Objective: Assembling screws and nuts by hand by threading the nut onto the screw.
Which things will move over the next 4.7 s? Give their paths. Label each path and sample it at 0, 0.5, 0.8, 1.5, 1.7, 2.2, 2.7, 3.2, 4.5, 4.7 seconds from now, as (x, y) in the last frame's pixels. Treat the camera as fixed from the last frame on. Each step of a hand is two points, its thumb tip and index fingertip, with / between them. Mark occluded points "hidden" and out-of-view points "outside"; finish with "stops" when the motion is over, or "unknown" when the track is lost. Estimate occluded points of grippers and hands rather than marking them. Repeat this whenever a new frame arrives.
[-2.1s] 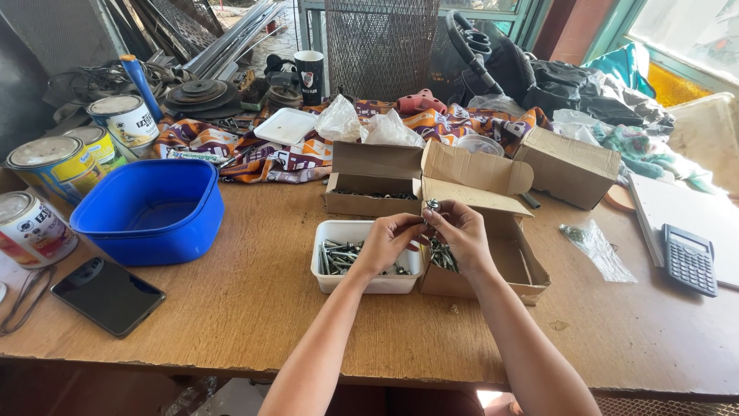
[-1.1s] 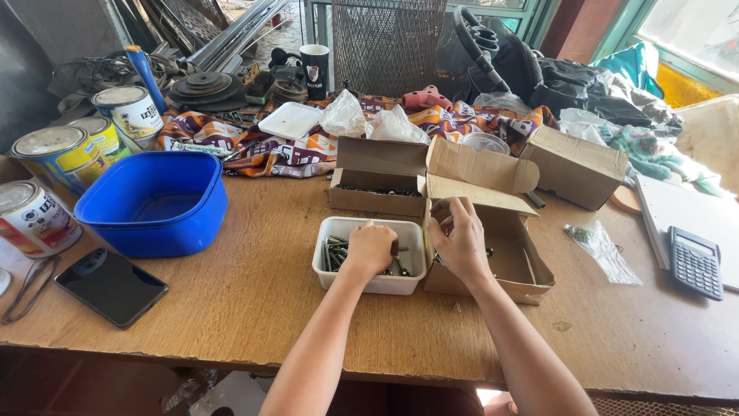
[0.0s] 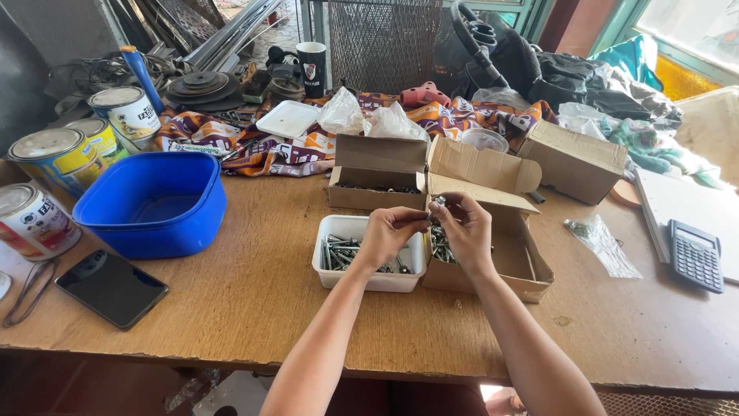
left hand: (432, 226)/(435, 214) (435, 220)/(435, 208) (432, 228)/(431, 216) (379, 241)/(382, 244) (383, 243)/(383, 244) (419, 213)/(414, 196) (432, 226)/(430, 215) (434, 226)/(433, 217) (431, 222)/(436, 213) (432, 221)/(439, 212)
right hand: (432, 202)/(436, 195) (425, 206)/(425, 204) (424, 210)/(428, 209) (437, 215)/(445, 216) (432, 216)/(441, 217) (431, 201)/(429, 201) (426, 205)/(431, 196) (425, 206)/(434, 198) (422, 207)/(427, 204) (432, 202)/(433, 200)

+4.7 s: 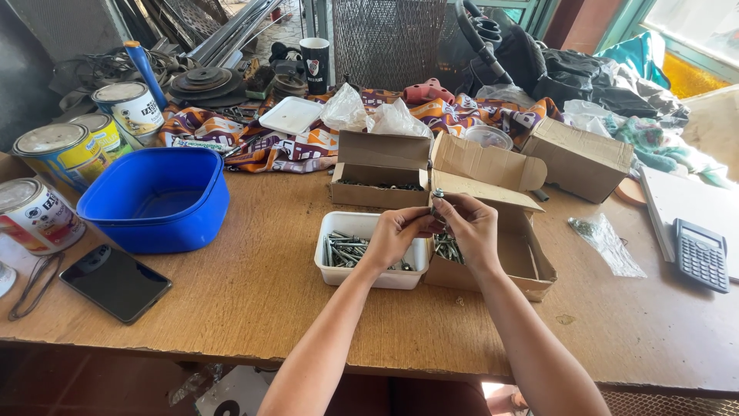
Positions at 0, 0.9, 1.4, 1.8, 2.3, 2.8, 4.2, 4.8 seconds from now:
silver hex-head screw: (436, 201) (440, 201) (435, 206) (454, 231) hidden hidden hidden hidden
left hand: (435, 219)/(441, 210) (441, 226)/(437, 217) (435, 229)/(433, 219) (395, 261)/(391, 257) (382, 247)/(386, 246) (375, 228)/(380, 212) (429, 224)/(431, 215) (432, 222)/(431, 215)
right hand: (434, 199)/(436, 197) (439, 198)/(443, 196) (434, 202)/(442, 200) (450, 240)/(456, 229) (417, 224)/(426, 220) (412, 239)/(417, 230) (436, 200)/(433, 192) (431, 202)/(427, 201)

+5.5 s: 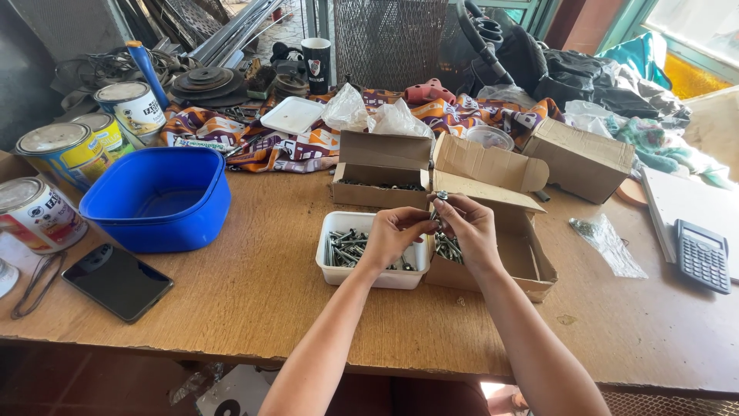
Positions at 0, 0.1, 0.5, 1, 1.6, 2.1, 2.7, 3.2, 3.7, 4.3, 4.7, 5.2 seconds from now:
silver hex-head screw: hidden hidden hidden hidden hidden hidden (414, 218) (430, 205) (435, 207) (433, 204) (434, 205) (463, 194)
left hand: (437, 224)/(436, 215) (437, 225)/(433, 215) (438, 229)/(427, 218) (436, 227)/(433, 220) (396, 240)/(390, 238) (384, 246)/(388, 249) (414, 210)/(410, 202) (429, 225)/(428, 215) (431, 228)/(433, 218) (434, 223)/(435, 218) (436, 222)/(441, 217) (406, 228)/(407, 218)
right hand: (437, 200)/(434, 198) (435, 202)/(433, 199) (435, 203)/(432, 201) (439, 198)/(433, 195) (440, 210)/(441, 209) (442, 230)/(452, 225) (416, 225)/(415, 214) (429, 211)/(429, 206) (432, 204)/(433, 201) (429, 205)/(427, 202) (426, 206)/(427, 204) (456, 190)/(461, 195)

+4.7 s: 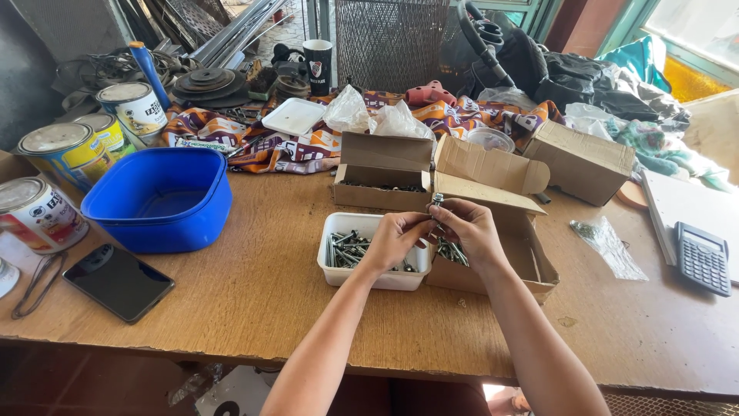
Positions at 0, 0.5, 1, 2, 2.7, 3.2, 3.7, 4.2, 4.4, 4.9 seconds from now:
silver hex-head screw: (436, 206) (465, 195) hidden hidden hidden hidden hidden hidden hidden hidden
silver hex-head screw: hidden hidden hidden hidden hidden hidden hidden (413, 212) (426, 210) (432, 209)
left hand: (438, 223)/(444, 218) (408, 229)/(409, 219) (395, 254)/(402, 256) (431, 217)/(431, 213) (429, 213)/(435, 208) (413, 222)/(412, 215) (402, 260)/(390, 251) (420, 220)/(413, 218) (434, 224)/(427, 216) (438, 232)/(433, 221)
right hand: (429, 207)/(430, 206) (459, 191)/(464, 197) (445, 219)/(456, 222) (431, 210)/(431, 202) (433, 207)/(430, 203) (437, 207)/(442, 200) (453, 228)/(462, 229) (429, 215)/(431, 209) (427, 208)/(426, 203) (432, 207)/(433, 203)

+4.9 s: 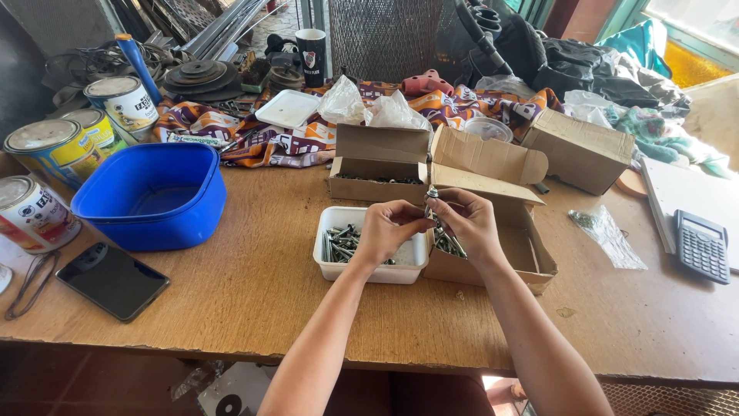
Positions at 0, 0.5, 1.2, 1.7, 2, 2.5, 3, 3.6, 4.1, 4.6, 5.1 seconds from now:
silver hex-head screw: hidden hidden hidden hidden (416, 196) (431, 201) (434, 202) (418, 213) (416, 211) (420, 205) (422, 205)
left hand: (435, 225)/(431, 214) (435, 226)/(422, 214) (380, 241)/(382, 243) (395, 236)/(390, 233) (412, 204)/(411, 194) (437, 217)/(435, 212) (436, 221)/(432, 212) (415, 206)/(419, 196) (420, 210)/(422, 201) (420, 211)/(410, 212) (426, 215)/(415, 218)
right hand: (430, 200)/(430, 195) (432, 201)/(431, 197) (474, 220)/(468, 223) (445, 206)/(440, 198) (427, 210)/(428, 200) (427, 204)/(428, 195) (430, 202)/(432, 196) (415, 218)/(421, 206) (414, 215)/(418, 204) (424, 206)/(414, 197) (420, 208)/(418, 201)

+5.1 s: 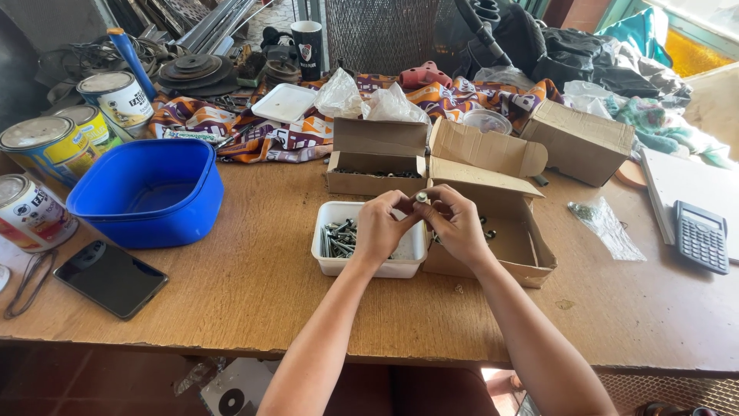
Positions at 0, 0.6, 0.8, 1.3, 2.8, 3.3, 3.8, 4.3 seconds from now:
left hand: (425, 209)/(414, 212) (380, 229)/(382, 227) (385, 238)/(384, 233) (380, 230)/(384, 225) (427, 211)/(431, 200) (431, 218)/(426, 206) (429, 215)/(415, 206) (429, 207)/(427, 199)
right hand: (418, 202)/(417, 194) (448, 205)/(449, 197) (416, 211)/(418, 203) (391, 226)/(393, 220) (430, 189)/(429, 182) (427, 190)/(425, 182) (422, 195)/(421, 183) (430, 191)/(427, 184)

